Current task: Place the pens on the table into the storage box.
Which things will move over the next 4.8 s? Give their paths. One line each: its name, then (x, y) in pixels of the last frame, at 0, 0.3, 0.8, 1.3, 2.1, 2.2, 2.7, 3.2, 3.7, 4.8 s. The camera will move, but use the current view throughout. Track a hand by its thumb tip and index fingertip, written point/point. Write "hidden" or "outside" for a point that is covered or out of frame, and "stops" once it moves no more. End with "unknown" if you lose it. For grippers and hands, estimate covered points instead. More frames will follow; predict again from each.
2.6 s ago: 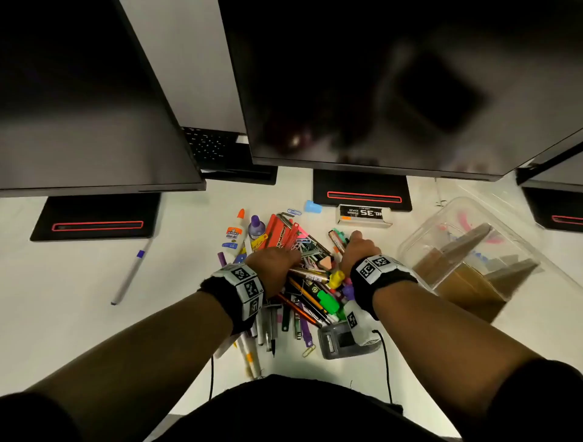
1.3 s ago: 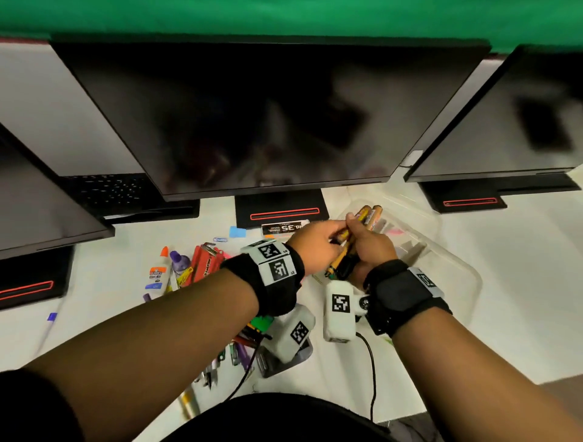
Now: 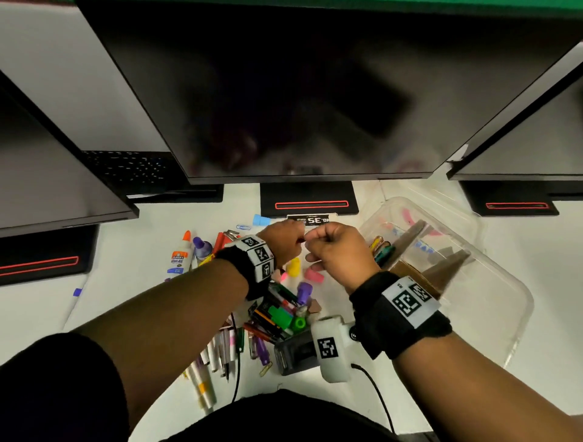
purple pen: hidden hidden (159, 297) (159, 297) (170, 280) (164, 270) (161, 295) (89, 279) (86, 293) hidden
dark red pen: hidden (238, 217) (162, 274) (172, 279) (190, 285) (183, 276) (167, 303) hidden hidden hidden
orange and red pencils: (260, 332) (260, 332) (260, 332) (260, 332) (231, 286) (231, 278) (201, 347) (206, 366) (216, 343) (252, 273)
white pen with yellow band: hidden hidden hidden hidden hidden hidden hidden hidden (182, 385) (223, 300)
left hand: (301, 242)/(301, 236) (233, 231)/(234, 226) (158, 280)/(156, 286) (193, 307)/(169, 311) (195, 294)/(183, 305) (185, 282)/(182, 293) (172, 313)/(163, 311) (97, 301)/(90, 290) (90, 311)/(84, 309) (192, 377)/(189, 358)
right hand: (308, 242)/(305, 243) (286, 242)/(280, 242) (273, 248)/(275, 242) (262, 254)/(267, 267) (228, 307)/(237, 297) (223, 294)/(231, 288) (197, 346)/(189, 348) (200, 358)/(187, 360) (214, 330)/(211, 334) (261, 277)/(236, 272)

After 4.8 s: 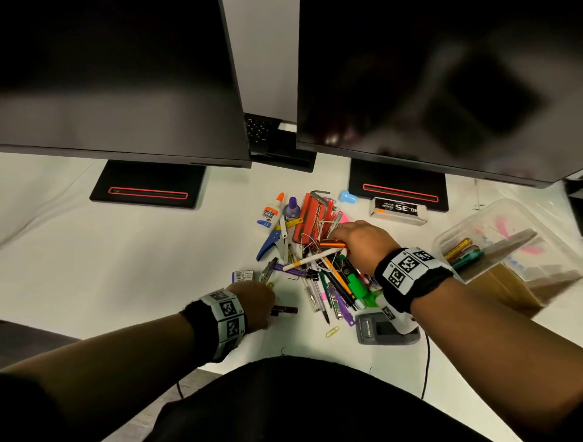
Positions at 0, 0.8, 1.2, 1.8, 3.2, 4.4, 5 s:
clear plastic storage box: (512, 264) (512, 264) (512, 264) (512, 264) (512, 264) (512, 264) (562, 294)
purple pen: hidden hidden hidden hidden (357, 209) (480, 221) (448, 236)
orange and red pencils: (332, 243) (367, 231) (326, 264) (348, 252) hidden hidden hidden
white pen with yellow band: (312, 258) (346, 265) (330, 273) (346, 257) (452, 236) hidden hidden
green highlighter: (355, 284) (355, 284) hidden hidden (426, 257) hidden (433, 228)
left hand: (270, 317)/(267, 302) (310, 294)/(315, 287) (312, 295)/(331, 288) (309, 298)/(321, 291) (371, 230)/(358, 228) (496, 248)/(480, 242) (416, 231)/(435, 233)
right hand: (349, 246)/(325, 237) (371, 238)/(367, 231) (349, 266)/(331, 256) (357, 271)/(356, 255) (425, 251)/(426, 254) (510, 268)/(508, 261) (478, 311)/(456, 285)

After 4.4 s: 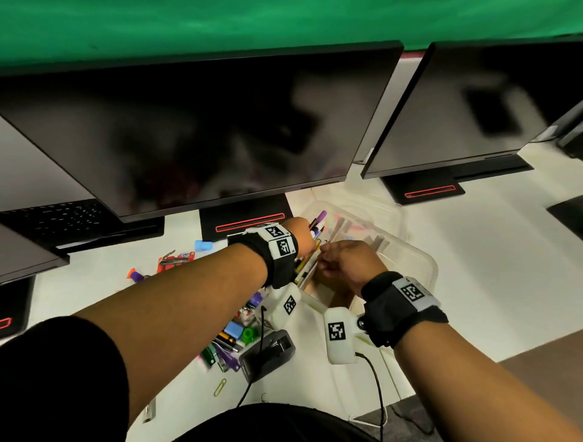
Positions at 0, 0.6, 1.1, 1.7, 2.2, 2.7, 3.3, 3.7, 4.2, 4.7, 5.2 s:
clear plastic storage box: (369, 255) (359, 262) (346, 251) stops
purple pen: (317, 221) (303, 242) stops
bunch of orange pencil and black highlighters: hidden hidden (211, 328) (199, 318) (205, 314) (237, 282) (218, 275) (218, 269) (211, 270) (214, 279) (217, 278)
left hand: (316, 245)/(308, 243) (248, 258)/(266, 252) (163, 307)/(181, 301) (151, 352)/(154, 345) (184, 337)/(195, 330) (202, 336)/(221, 320) (199, 337)/(211, 323) (195, 342)/(211, 322) (201, 337)/(212, 320) (191, 332)/(208, 320) (197, 333)/(211, 318)
right hand: (324, 258)/(319, 254) (316, 305)/(298, 289) (277, 275)/(274, 260) (216, 322)/(213, 305) (214, 316)/(219, 307) (238, 297)/(255, 295) (223, 281)/(233, 275) (219, 287)/(226, 287) (221, 282)/(222, 270) (224, 300)/(233, 297) (231, 305)/(235, 301)

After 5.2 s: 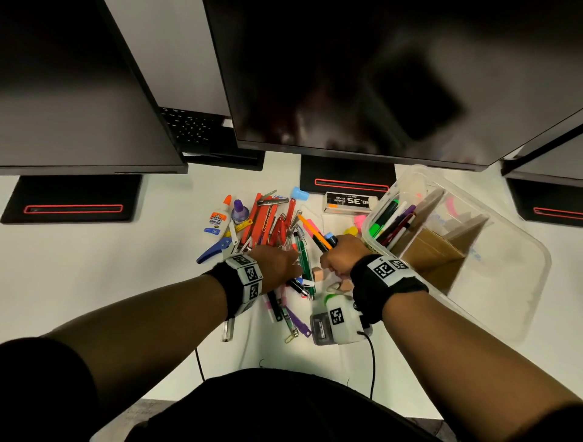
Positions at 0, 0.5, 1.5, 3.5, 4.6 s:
bunch of orange pencil and black highlighters: (316, 234) (316, 226) (293, 238) (405, 197) hidden
bunch of black, white and red pens: (300, 286) (304, 255) (243, 198) (345, 198) (396, 203)
left hand: (281, 279)/(295, 269) (297, 262)/(302, 248) (257, 195)/(243, 212) (377, 179)/(370, 186) (413, 212)/(408, 204)
right hand: (321, 264)/(328, 262) (318, 248)/(321, 244) (302, 255)/(308, 247) (401, 202)/(404, 198) (438, 208)/(428, 203)

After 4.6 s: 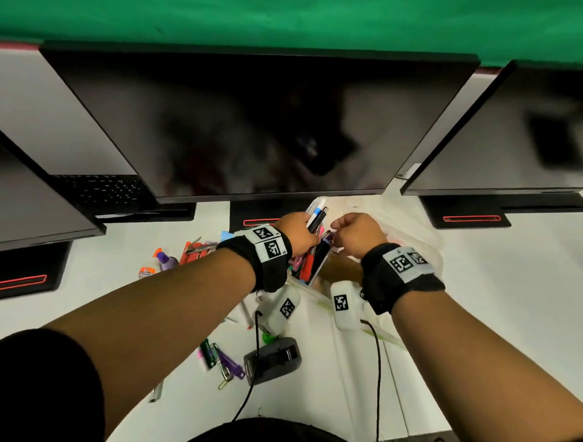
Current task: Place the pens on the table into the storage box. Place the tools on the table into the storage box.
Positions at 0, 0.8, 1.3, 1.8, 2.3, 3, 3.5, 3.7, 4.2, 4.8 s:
bunch of black, white and red pens: (312, 232) (319, 248) stops
white pens with orange and pink bands: hidden (231, 306) (235, 300) (228, 312) (182, 316) (221, 291) (186, 307) (190, 315) (199, 298) (235, 265)
clear barrel pen: (159, 375) (159, 375) (159, 375) (159, 375) (159, 375) (159, 375) hidden hidden hidden (194, 285)
left hand: (317, 239)/(314, 232) (186, 273)/(198, 267) (126, 316)/(138, 303) (139, 309)/(147, 305) (146, 318)/(160, 293) (162, 326)/(163, 320) (171, 360)/(176, 341) (170, 354)/(178, 333) (160, 339)/(168, 321) (169, 288)/(184, 274)
right hand: (337, 232)/(329, 229) (248, 277)/(242, 271) (238, 304)/(250, 295) (236, 313)/(236, 315) (191, 338)/(200, 327) (227, 311)/(234, 308) (195, 307)/(190, 298) (202, 312)/(198, 306) (204, 307)/(215, 300) (227, 274)/(222, 277)

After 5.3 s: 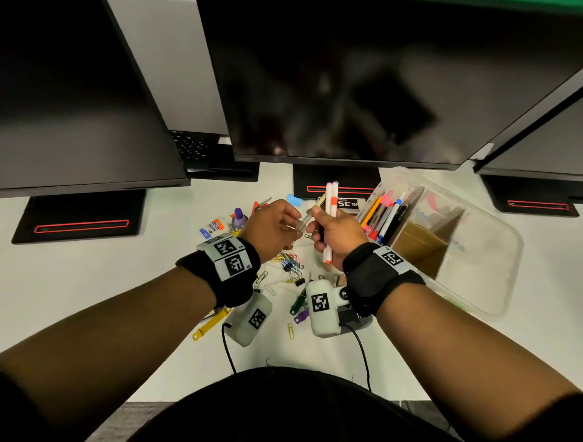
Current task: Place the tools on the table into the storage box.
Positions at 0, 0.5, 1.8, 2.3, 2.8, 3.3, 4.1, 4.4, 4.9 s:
grey hole punch: (351, 321) (351, 321) (327, 314) (354, 302) (366, 302) (478, 244) (444, 262) (469, 256) (469, 256)
blue stapler: hidden hidden (226, 256) (245, 256) (303, 256) (417, 263) (431, 245) (459, 216) (517, 226)
white pens with orange and pink bands: (330, 219) (407, 192) (373, 207) stops
left hand: (301, 232)/(301, 218) (291, 247)/(293, 243) (218, 252)/(209, 254) (244, 251)/(233, 263) (292, 252)/(293, 251) (391, 256)/(391, 251) (399, 249)/(397, 245) (419, 223)/(418, 221) (428, 236)/(428, 232)
right hand: (315, 208)/(311, 214) (385, 201)/(388, 203) (332, 318)/(318, 296) (349, 316)/(349, 297) (355, 307)/(367, 274) (462, 231)/(475, 229) (450, 248)/(453, 254) (451, 217)/(452, 226) (503, 236)/(494, 227)

